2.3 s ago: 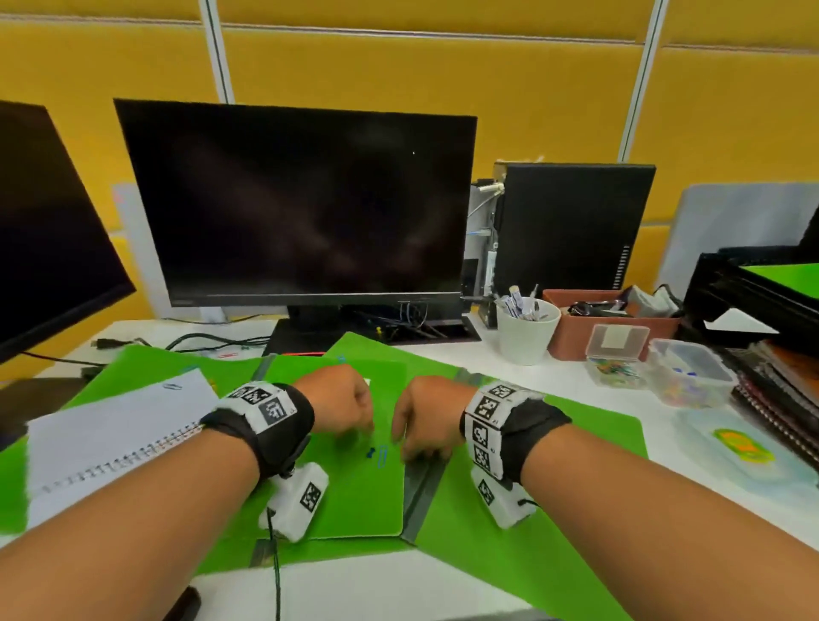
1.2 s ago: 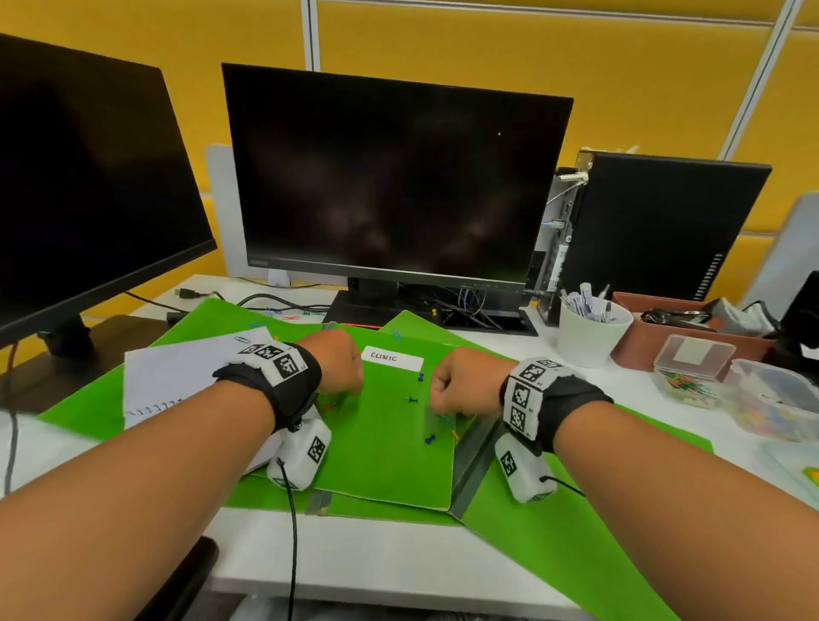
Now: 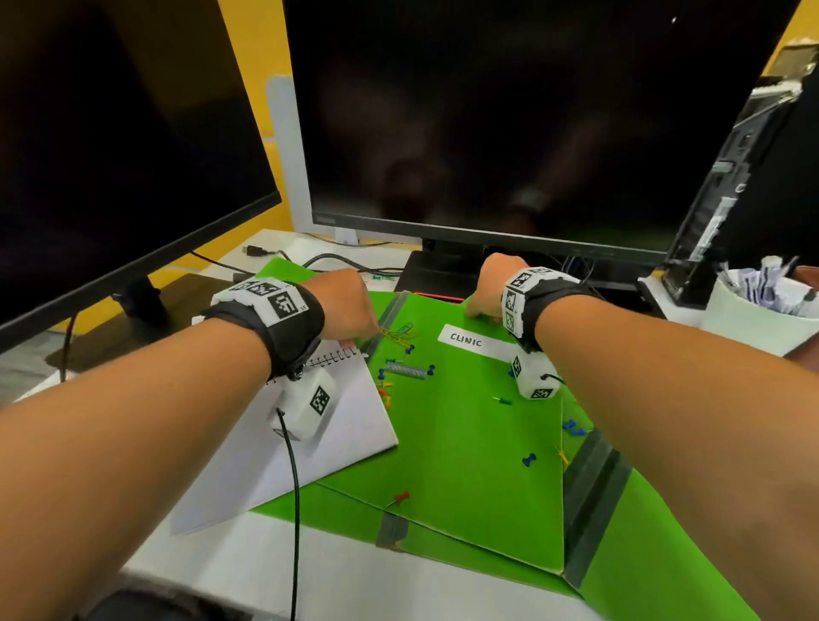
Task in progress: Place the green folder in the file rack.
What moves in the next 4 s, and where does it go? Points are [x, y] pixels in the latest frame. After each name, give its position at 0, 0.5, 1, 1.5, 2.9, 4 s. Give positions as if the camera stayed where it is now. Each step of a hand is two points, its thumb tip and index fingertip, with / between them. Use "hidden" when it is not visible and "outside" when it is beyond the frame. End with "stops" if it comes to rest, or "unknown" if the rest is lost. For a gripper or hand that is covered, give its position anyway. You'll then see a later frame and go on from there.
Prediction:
colored paper clips: [402, 334] [408, 332] [489, 325] [608, 315] hidden hidden
left hand: [369, 325]/[366, 334] [400, 341]/[395, 333] [397, 312]/[394, 318] [594, 304]/[590, 309] outside [548, 334]/[543, 345]
right hand: [466, 308]/[486, 301] [472, 301]/[483, 302] [487, 298]/[487, 309] [600, 318]/[593, 326] outside [602, 387]/[606, 388]

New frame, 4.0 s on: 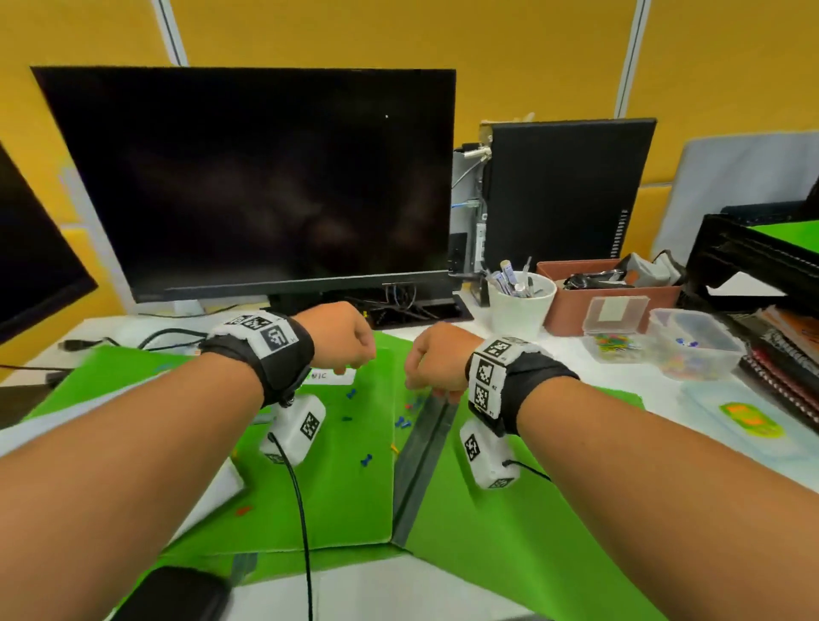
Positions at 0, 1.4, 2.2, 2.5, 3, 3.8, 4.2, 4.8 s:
left hand: [367, 352]/[366, 362] [418, 399]/[417, 397] [523, 324]/[523, 332] [588, 334]/[586, 342] [612, 324]/[607, 330] [370, 386]/[372, 390] [335, 380]/[356, 382] [353, 416]/[343, 415]
right hand: [411, 382]/[419, 382] [428, 388]/[429, 390] [537, 325]/[534, 329] [635, 340]/[635, 345] [648, 360]/[651, 352] [423, 399]/[404, 376] [409, 439]/[415, 420] [410, 429]/[414, 427]

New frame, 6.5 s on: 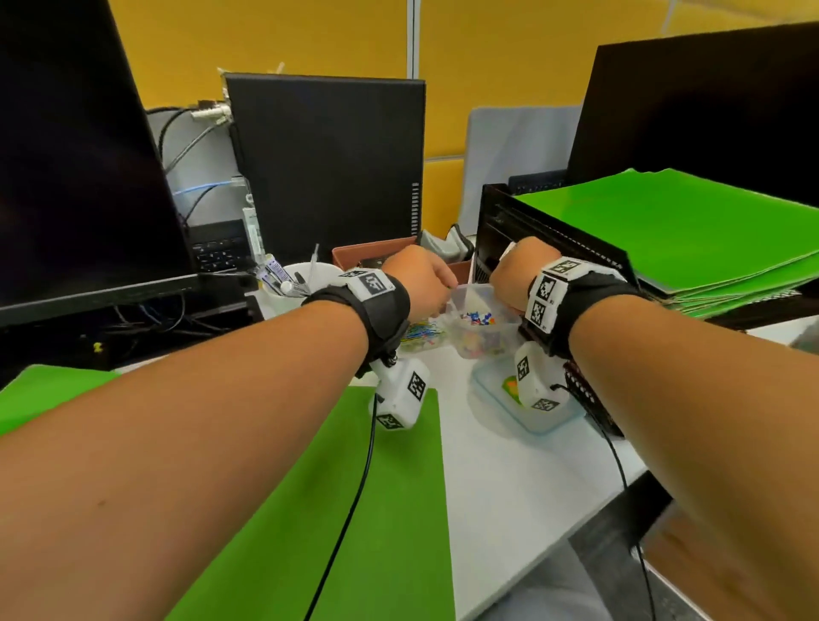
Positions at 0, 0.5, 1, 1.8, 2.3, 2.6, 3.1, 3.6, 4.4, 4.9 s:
yellow push pin: [80, 579] [80, 579] [80, 579] [129, 544] hidden hidden hidden hidden hidden hidden
left hand: [444, 292]/[459, 289] [387, 287]/[403, 277] [47, 500]/[51, 507] [30, 597]/[34, 585] [39, 602]/[38, 593] [47, 513]/[67, 514] [309, 338]/[316, 334] [441, 307]/[445, 302] [243, 338]/[257, 335] outside
right hand: [499, 276]/[503, 269] [425, 280]/[423, 284] [98, 528]/[114, 490] [82, 537]/[118, 526] [111, 562]/[102, 551] [141, 499]/[136, 493] [415, 304]/[411, 307] [486, 289]/[492, 291] [310, 337]/[307, 337] [34, 481]/[19, 462]

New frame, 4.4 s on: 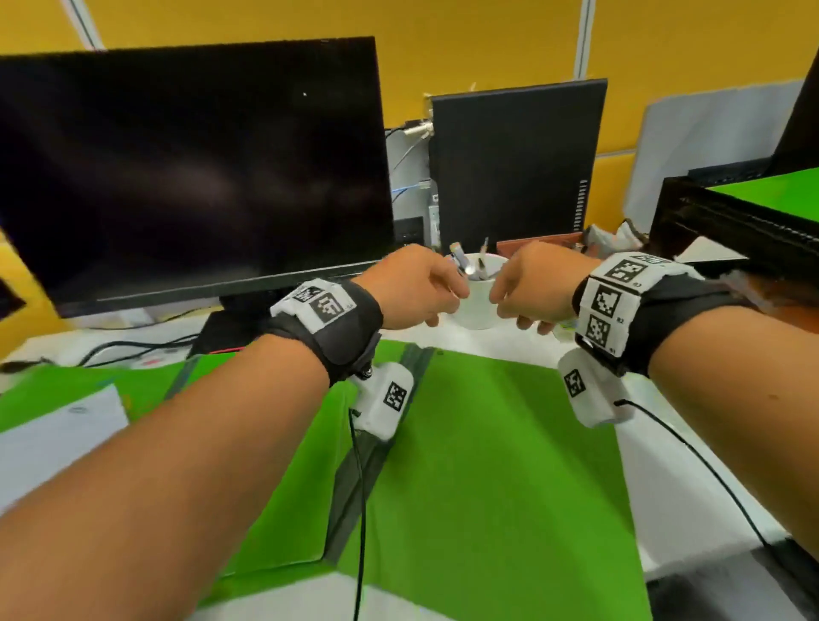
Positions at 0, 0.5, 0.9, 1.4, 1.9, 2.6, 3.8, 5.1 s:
left hand: [453, 304]/[464, 302] [234, 363]/[242, 370] [178, 406]/[188, 404] [178, 397]/[190, 390] [137, 415]/[144, 409] [87, 444]/[107, 431] [179, 414]/[189, 408] [635, 289]/[624, 289]
right hand: [501, 309]/[498, 310] [313, 386]/[301, 374] [292, 399]/[294, 396] [188, 404]/[179, 392] [219, 400]/[225, 401] [163, 466]/[152, 464] [202, 418]/[190, 418] [657, 289]/[663, 287]

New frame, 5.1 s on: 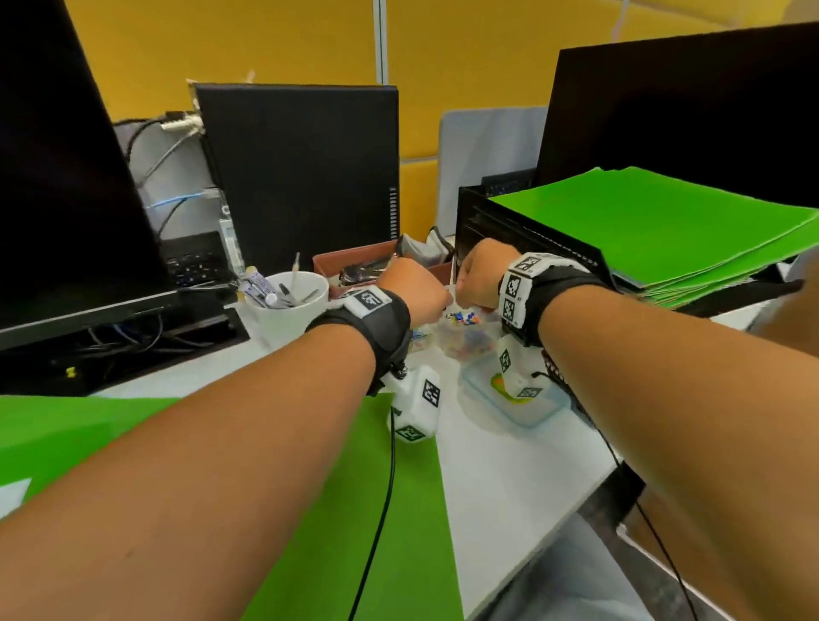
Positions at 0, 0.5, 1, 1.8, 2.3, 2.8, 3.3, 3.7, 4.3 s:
left hand: [441, 300]/[434, 300] [445, 298]/[469, 284] [252, 338]/[273, 333] outside outside outside outside outside outside
right hand: [460, 297]/[465, 294] [465, 285]/[469, 285] [280, 361]/[288, 358] outside outside outside outside outside outside

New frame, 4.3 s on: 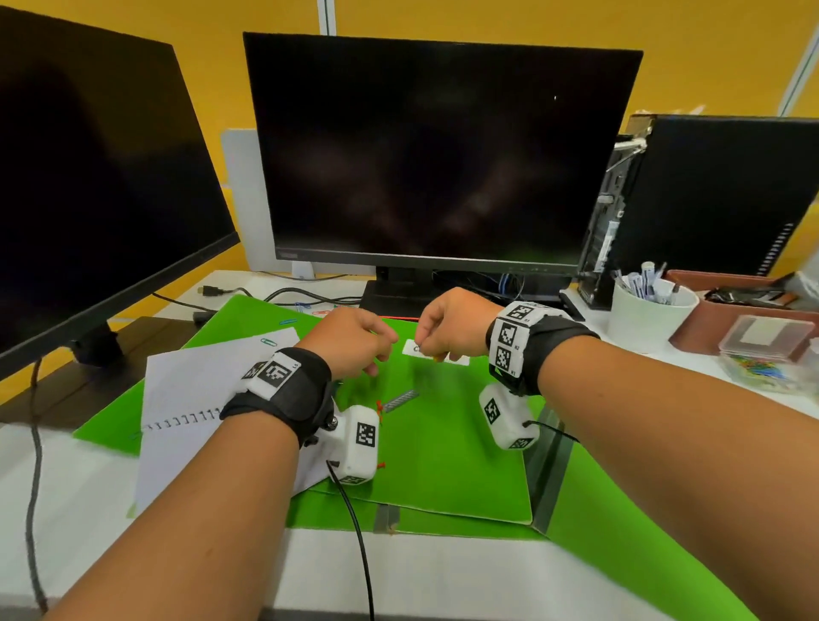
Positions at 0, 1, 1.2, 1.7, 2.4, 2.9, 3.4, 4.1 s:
left hand: [387, 346]/[397, 342] outside outside outside [490, 323]/[487, 337] [370, 371]/[369, 380] [346, 413]/[349, 412] [341, 391]/[348, 391]
right hand: [426, 349]/[422, 346] outside outside outside [507, 384]/[502, 374] [387, 435]/[381, 416] [370, 414]/[378, 396] [374, 408]/[354, 407]

